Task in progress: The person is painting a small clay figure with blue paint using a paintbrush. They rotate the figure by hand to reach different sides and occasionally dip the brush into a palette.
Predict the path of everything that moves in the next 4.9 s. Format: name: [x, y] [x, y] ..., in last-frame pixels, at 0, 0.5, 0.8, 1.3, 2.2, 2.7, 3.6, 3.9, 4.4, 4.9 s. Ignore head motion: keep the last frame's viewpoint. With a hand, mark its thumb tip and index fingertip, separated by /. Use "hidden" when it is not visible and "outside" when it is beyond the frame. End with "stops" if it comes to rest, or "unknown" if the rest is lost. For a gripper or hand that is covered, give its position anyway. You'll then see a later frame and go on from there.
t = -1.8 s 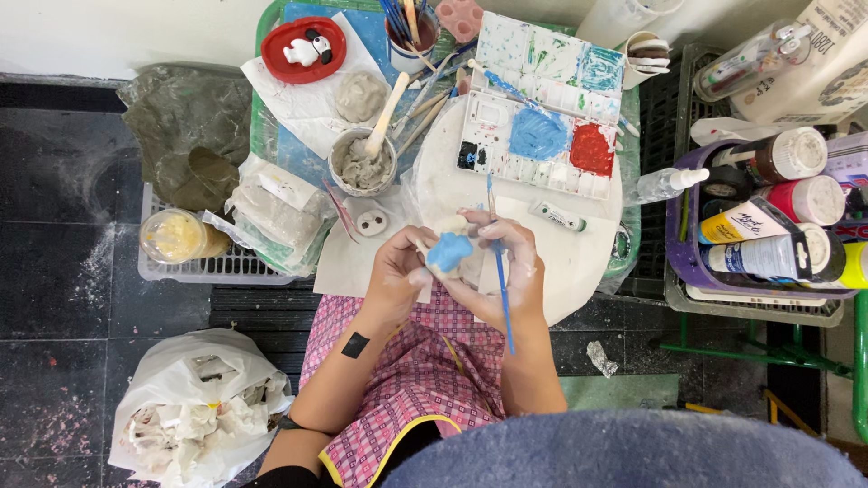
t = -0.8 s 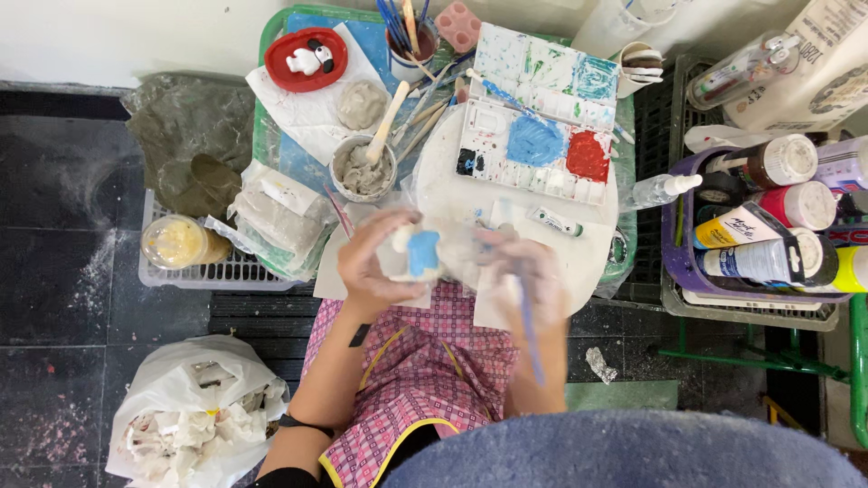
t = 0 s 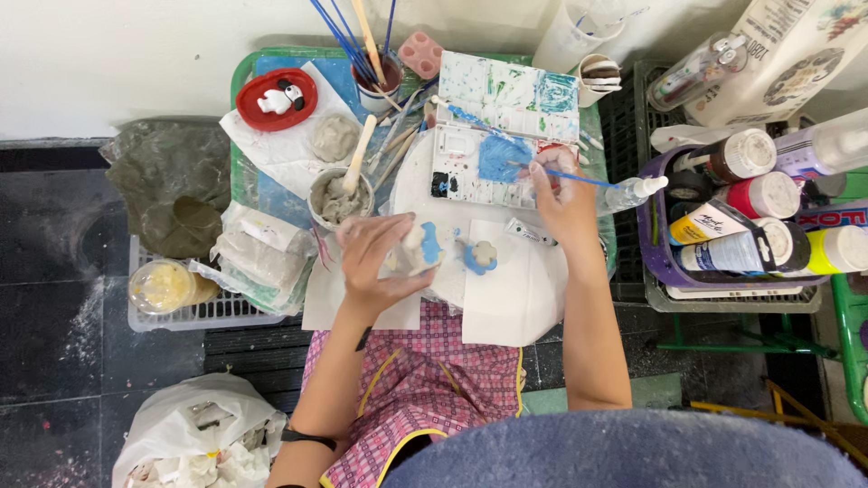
small clay figure partly painted blue: [422, 245] [458, 260] [458, 264] [461, 265] [457, 267] [459, 268] [458, 269] [457, 271] [454, 268] [451, 263]
thin blue-handled paintbrush: [570, 176] [570, 269] [560, 261] [563, 263] [559, 272] [564, 274] [569, 282] [564, 271] [561, 277] [555, 309]
left hand: [433, 261]/[407, 224] [456, 286]/[450, 233] [461, 297]/[460, 241] [460, 294]/[459, 241] [458, 297]/[461, 243] [458, 299]/[462, 244] [456, 297]/[460, 249] [453, 294]/[461, 251] [455, 295]/[453, 245] [459, 287]/[441, 236]
right hand: [534, 167]/[536, 167] [550, 259]/[549, 260] [537, 253]/[535, 256] [545, 259]/[539, 259] [541, 269]/[531, 265] [541, 268]/[533, 264] [539, 280]/[533, 273] [539, 267]/[534, 263] [539, 269]/[532, 266] [533, 302]/[525, 289]

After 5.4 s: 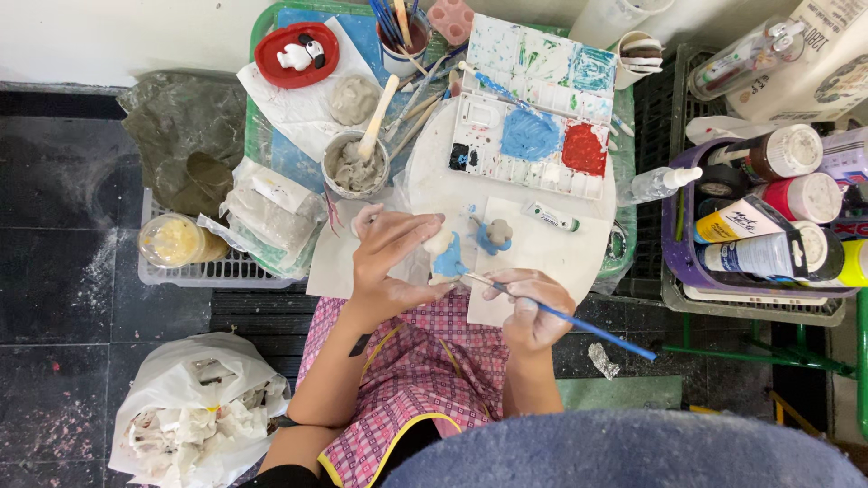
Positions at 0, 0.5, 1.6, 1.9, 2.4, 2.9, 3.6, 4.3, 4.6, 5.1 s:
small clay figure partly painted blue: [445, 256] [413, 227] [418, 242] [440, 253] [444, 247] [448, 253] [444, 253] [438, 253] [437, 253] [431, 248]
thin blue-handled paintbrush: [553, 312] [633, 214] [600, 263] [552, 268] [556, 266] [556, 264] [549, 263] [556, 270] [548, 306] [554, 298]
left hand: [451, 285]/[434, 228] [423, 260]/[399, 192] [413, 249]/[444, 216] [441, 289]/[442, 217] [450, 283]/[440, 213] [450, 282]/[437, 220] [448, 281]/[433, 221] [446, 288]/[429, 216] [446, 285]/[427, 215] [441, 282]/[417, 212]
right hand: [529, 303]/[523, 286] [624, 198]/[615, 186] [568, 244]/[573, 240] [540, 266]/[532, 258] [547, 263]/[539, 258] [538, 260]/[530, 258] [536, 258]/[528, 256] [541, 267]/[533, 261] [523, 294]/[514, 284] [536, 293]/[531, 281]

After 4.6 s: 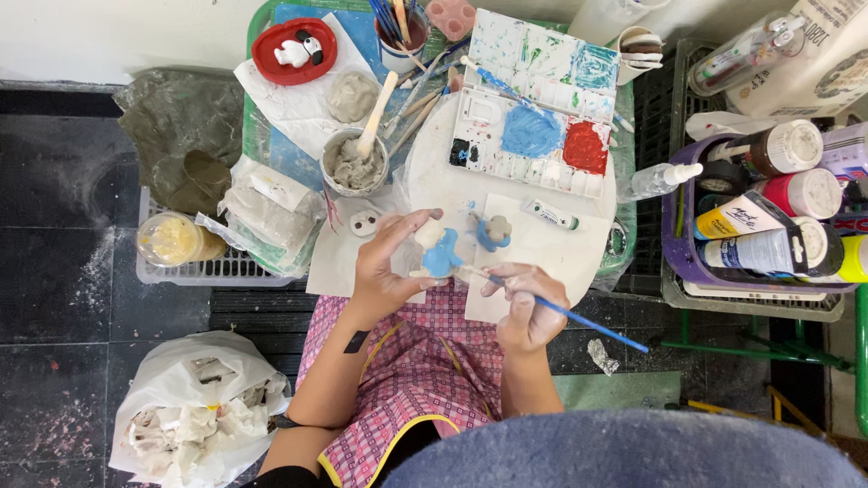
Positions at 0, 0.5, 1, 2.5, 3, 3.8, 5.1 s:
thin blue-handled paintbrush: [548, 304] [554, 296] [555, 302] [559, 280] [559, 280] [554, 268] [506, 278]
left hand: [446, 283]/[426, 213] [440, 280]/[416, 210] [446, 278]/[416, 213] [436, 263]/[418, 223] [441, 269]/[427, 228] [439, 279]/[440, 232] [445, 289]/[439, 235]
right hand: [523, 292]/[514, 281] [536, 291]/[530, 278] [528, 289]/[524, 276] [529, 269]/[520, 263] [535, 274]/[526, 265] [530, 266]/[518, 258] [464, 281]/[490, 275]

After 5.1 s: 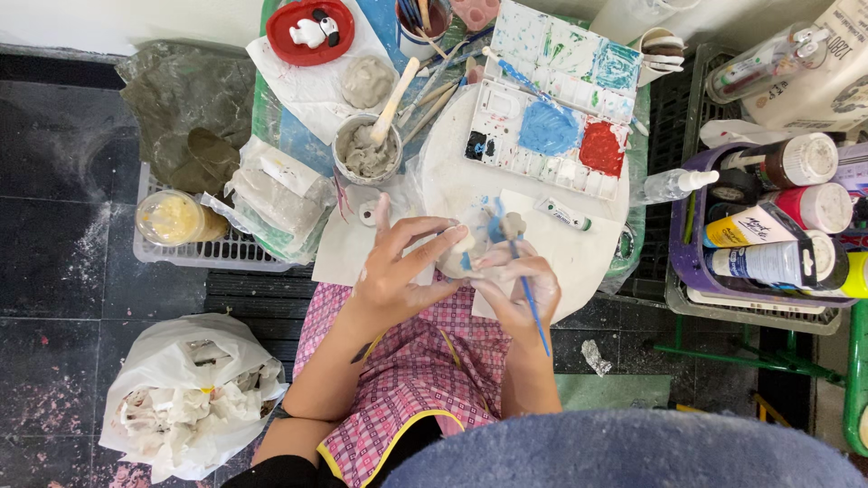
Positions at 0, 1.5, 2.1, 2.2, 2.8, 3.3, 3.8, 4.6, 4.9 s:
small clay figure partly painted blue: [460, 255] [461, 257] [462, 258] [461, 258] [464, 259] [450, 248] [441, 242] stops
thin blue-handled paintbrush: [523, 278] [578, 250] [566, 243] [573, 238] [572, 240] [546, 328] [541, 321] [556, 291] [560, 288]
left hand: [461, 286]/[461, 232] [455, 290]/[465, 234] [455, 292]/[465, 235] [456, 293]/[463, 236] [458, 295]/[465, 236] [455, 274]/[455, 221] [446, 263]/[451, 223] stops
right hand: [480, 279]/[507, 274] [566, 253]/[552, 251] [545, 244]/[533, 246] [554, 239]/[540, 243] [559, 247]/[541, 246] [522, 308]/[528, 292] [509, 299]/[514, 285] [529, 274]/[524, 261] [538, 273]/[536, 261]

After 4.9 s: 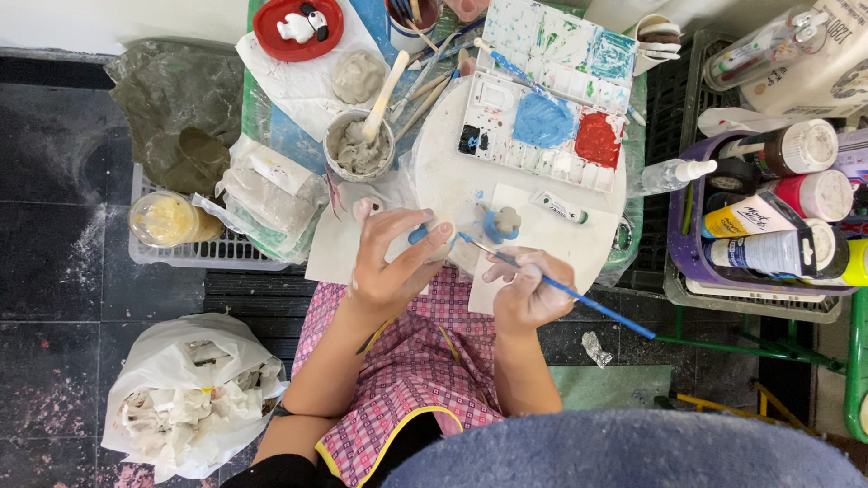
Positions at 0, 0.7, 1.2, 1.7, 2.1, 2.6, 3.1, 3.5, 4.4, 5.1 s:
thin blue-handled paintbrush: [555, 285] [549, 293] [531, 298] [617, 216] [598, 144] [608, 210] [540, 254] [538, 293] [555, 301] [552, 271]
left hand: [442, 255]/[447, 229] [440, 254]/[433, 218] [447, 258]/[422, 207] [447, 259]/[417, 214] [443, 260]/[417, 212] [445, 257]/[424, 210] [448, 270]/[433, 217] stops
right hand: [532, 270]/[531, 257] [524, 279]/[519, 268] [507, 283]/[497, 270] [584, 194]/[582, 193] [574, 136]/[570, 132] [593, 196]/[589, 201] [535, 255]/[532, 248] [521, 282]/[517, 274] [543, 293]/[528, 278] [543, 263]/[528, 261]

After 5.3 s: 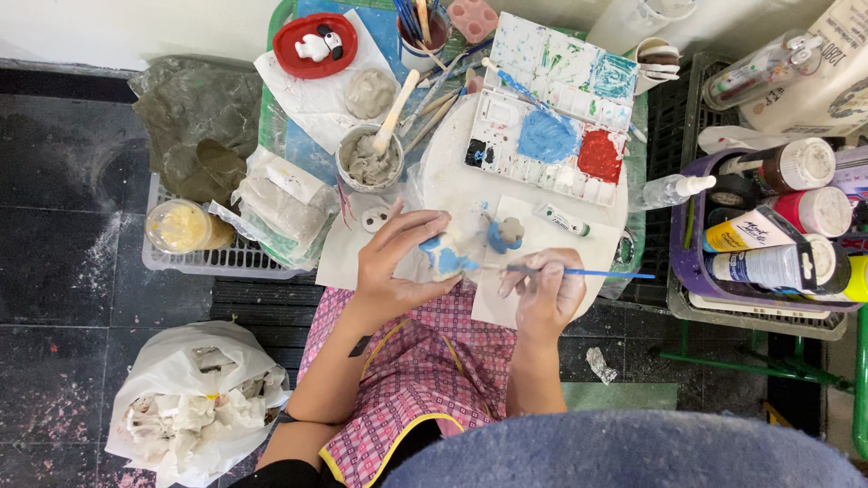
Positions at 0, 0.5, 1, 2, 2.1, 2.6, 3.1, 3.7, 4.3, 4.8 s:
thin blue-handled paintbrush: [557, 271] [555, 274] [552, 271] [561, 306] [564, 306] [563, 306] [549, 309] [546, 313] [568, 285] [567, 276]
left hand: [455, 280]/[442, 222] [453, 284]/[444, 225] [452, 284]/[445, 228] [456, 283]/[444, 224] [457, 285]/[444, 227] [458, 283]/[442, 234] [458, 280]/[445, 232] [459, 279]/[444, 235] [459, 293]/[456, 236] [454, 298]/[461, 235]
right hand: [558, 266]/[540, 263] [554, 275]/[534, 269] [547, 264]/[530, 266] [546, 301]/[526, 286] [555, 304]/[535, 284] [552, 302]/[529, 284] [537, 306]/[517, 284] [531, 305]/[514, 287] [558, 281]/[535, 273] [545, 274]/[528, 271]

